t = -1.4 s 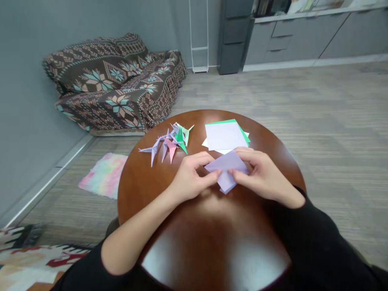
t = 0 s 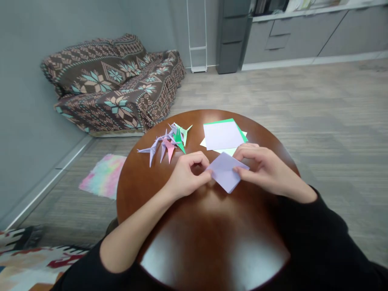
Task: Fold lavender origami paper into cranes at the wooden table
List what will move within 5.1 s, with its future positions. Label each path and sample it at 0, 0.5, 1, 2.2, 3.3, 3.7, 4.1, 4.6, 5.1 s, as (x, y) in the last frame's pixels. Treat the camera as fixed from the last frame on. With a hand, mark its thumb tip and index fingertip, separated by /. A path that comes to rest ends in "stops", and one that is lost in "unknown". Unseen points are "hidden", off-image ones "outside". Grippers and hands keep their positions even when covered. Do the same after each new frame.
lavender creased origami paper: (227, 171) (229, 179) (221, 163) (216, 159) (219, 162) (217, 163) (214, 162) (215, 163) (213, 167)
left hand: (212, 173)/(209, 176) (216, 166)/(224, 153) (203, 158)/(217, 155) (219, 163)/(219, 154) (204, 153)/(215, 149) (217, 165)/(216, 151) (212, 158)/(210, 154) (217, 161)/(213, 156) (213, 158)/(209, 160)
right hand: (235, 169)/(238, 173) (228, 168)/(229, 166) (236, 148)/(228, 157) (221, 165)/(221, 161) (221, 167)/(227, 156) (214, 175)/(223, 160) (221, 164)/(226, 164) (223, 163)/(228, 172) (218, 166)/(227, 171)

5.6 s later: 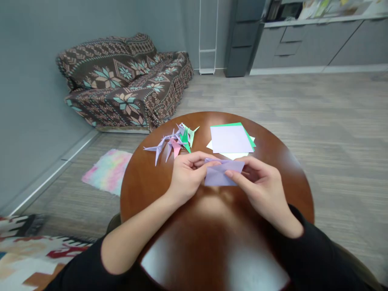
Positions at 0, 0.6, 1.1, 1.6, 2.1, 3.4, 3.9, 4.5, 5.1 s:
lavender creased origami paper: (222, 172) (222, 173) (224, 171) (225, 170) (224, 167) (225, 172) (230, 181) (228, 182) (232, 184)
left hand: (222, 162)/(220, 163) (219, 161)/(219, 163) (209, 154)/(217, 158) (215, 158)/(218, 158) (215, 157)/(211, 155) (220, 163)/(220, 163) (224, 169)/(224, 170) (229, 173)/(224, 168) (226, 173)/(226, 174)
right hand: (226, 172)/(230, 171) (227, 171)/(231, 175) (230, 168)/(232, 171) (231, 169)/(235, 172) (229, 168)/(235, 172) (225, 175)/(227, 178) stops

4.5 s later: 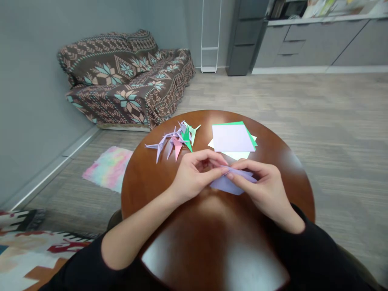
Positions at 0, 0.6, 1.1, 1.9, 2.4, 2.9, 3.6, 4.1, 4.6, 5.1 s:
lavender creased origami paper: (230, 180) (233, 182) (240, 175) (237, 175) (233, 168) (228, 171) (223, 164) (230, 171) (234, 173) (232, 169)
left hand: (231, 171)/(226, 166) (228, 171)/(228, 172) (235, 175)/(226, 172) (230, 175)/(226, 176) (224, 172)/(220, 172) (226, 176)/(219, 180) (226, 169)/(221, 172) (233, 176)/(227, 181) (235, 176)/(233, 181) (232, 171)/(230, 178)
right hand: (227, 174)/(229, 175) (227, 174)/(228, 177) (229, 174)/(243, 156) (230, 176)/(241, 160) (233, 174)/(245, 159) (230, 178)/(242, 162) (232, 168)/(237, 163) (234, 166)/(236, 170) (239, 163)/(242, 171) (233, 167)/(237, 172)

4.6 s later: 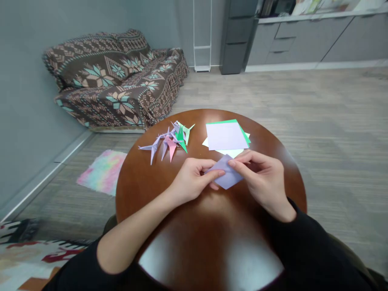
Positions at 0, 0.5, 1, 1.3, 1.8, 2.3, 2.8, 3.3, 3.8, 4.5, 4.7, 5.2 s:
lavender creased origami paper: (226, 171) (224, 167) (223, 164) (221, 163) (221, 163) (221, 168) (208, 155) (214, 157) (213, 160) (226, 168) (219, 161) (214, 157)
left hand: (227, 174)/(226, 179) (224, 169)/(222, 176) (226, 169)/(223, 171) (223, 166)/(221, 167) (222, 165)/(217, 169) (223, 171)/(217, 174) (209, 157)/(203, 161) (221, 164)/(219, 159) (195, 143)/(191, 144) (226, 167)/(220, 171) (217, 160)/(214, 159) (212, 154)/(209, 151)
right hand: (230, 162)/(233, 169) (225, 165)/(229, 170) (225, 167)/(229, 172) (230, 161)/(236, 164) (230, 164)/(232, 166) (226, 173)/(226, 177) (238, 164)/(239, 167) (221, 167)/(226, 173) (220, 169)/(226, 175) (225, 171)/(226, 173) (226, 170)/(227, 173) (229, 163)/(230, 163)

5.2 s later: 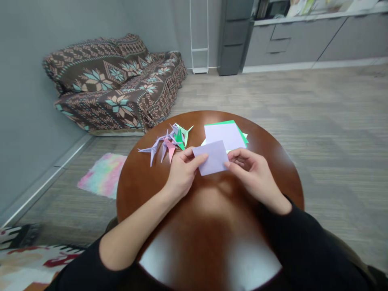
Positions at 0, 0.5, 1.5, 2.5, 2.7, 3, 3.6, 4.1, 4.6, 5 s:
lavender creased origami paper: (212, 158) (211, 160) (221, 155) (218, 155) (216, 150) (214, 149) (217, 150) (218, 154) stops
left hand: (210, 155)/(207, 152) (209, 157)/(210, 154) (222, 171)/(221, 158) (205, 154)/(209, 144) (194, 143)/(195, 140) (192, 143)/(193, 140) (207, 155)/(190, 130) (209, 157)/(204, 141) (207, 155)/(202, 143) (207, 153)/(202, 143)
right hand: (226, 163)/(227, 163) (218, 168)/(222, 171) (217, 168)/(226, 164) (231, 165)/(229, 168) (235, 159)/(235, 162) (236, 156)/(242, 149) (239, 153)/(247, 144) (231, 156)/(232, 144) (233, 151)/(235, 136) (229, 155)/(231, 151)

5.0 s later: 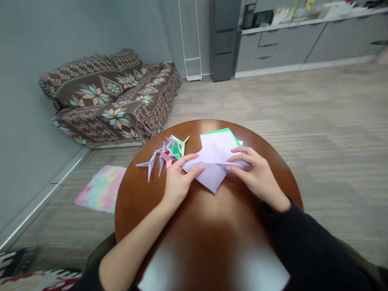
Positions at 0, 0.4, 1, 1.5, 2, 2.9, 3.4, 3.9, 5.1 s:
lavender creased origami paper: (215, 167) (233, 192) (224, 193) (211, 173) (214, 177) (202, 214) (209, 205) (208, 194) (213, 193)
left hand: (205, 167)/(199, 156) (219, 187)/(225, 184) (223, 193)/(225, 203) (214, 172)/(217, 167) (198, 163)/(211, 157) (215, 200)/(216, 204) (215, 202)/(211, 192) (211, 186)/(197, 187) (217, 187)/(216, 187)
right hand: (227, 167)/(228, 162) (225, 170)/(230, 169) (219, 171)/(225, 175) (221, 169)/(222, 166) (216, 174)/(224, 178) (217, 193)/(209, 174) (220, 191)/(227, 193) (219, 182)/(232, 183) (218, 177)/(222, 181)

